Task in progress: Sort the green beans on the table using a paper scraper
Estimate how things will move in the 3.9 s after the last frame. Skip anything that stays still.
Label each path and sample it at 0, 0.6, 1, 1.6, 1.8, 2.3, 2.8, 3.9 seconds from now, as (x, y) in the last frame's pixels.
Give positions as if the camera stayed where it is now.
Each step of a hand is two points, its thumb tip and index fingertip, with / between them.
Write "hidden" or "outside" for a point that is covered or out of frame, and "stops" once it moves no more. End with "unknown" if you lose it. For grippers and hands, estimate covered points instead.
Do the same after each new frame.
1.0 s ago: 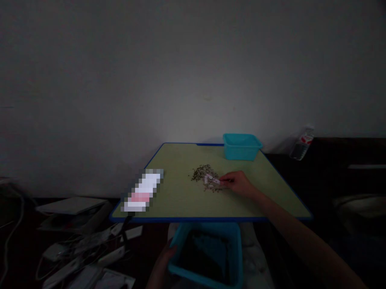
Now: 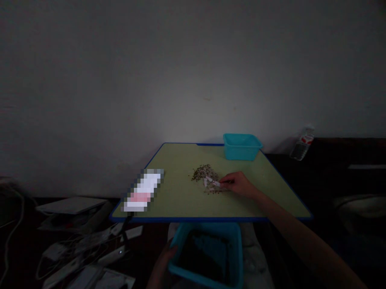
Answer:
right hand: (221, 185)/(218, 184) (221, 186)/(218, 185) (221, 188)/(218, 187) (221, 189)/(218, 189) (221, 190)/(218, 190) (225, 188)/(222, 187) (226, 191)/(223, 191) (225, 193)/(223, 192)

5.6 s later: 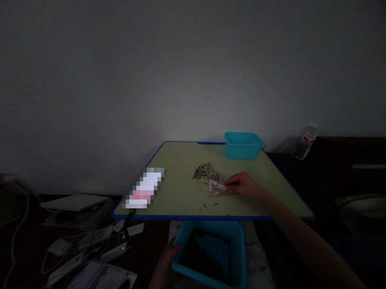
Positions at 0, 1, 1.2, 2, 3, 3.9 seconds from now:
small paper scraper: (217, 187) (217, 186) (217, 187) (222, 189) (233, 190) (236, 192)
right hand: (226, 190)/(223, 189) (227, 188)/(223, 188) (226, 189)/(223, 189) (231, 192)/(229, 192) (242, 194)/(240, 194) (245, 196)/(244, 196)

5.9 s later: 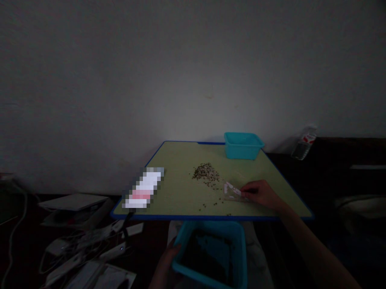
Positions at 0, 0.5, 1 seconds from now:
small paper scraper: (233, 191) (227, 189) (213, 189)
right hand: (242, 194)/(239, 195) (236, 192)/(234, 194) (222, 190)/(219, 193)

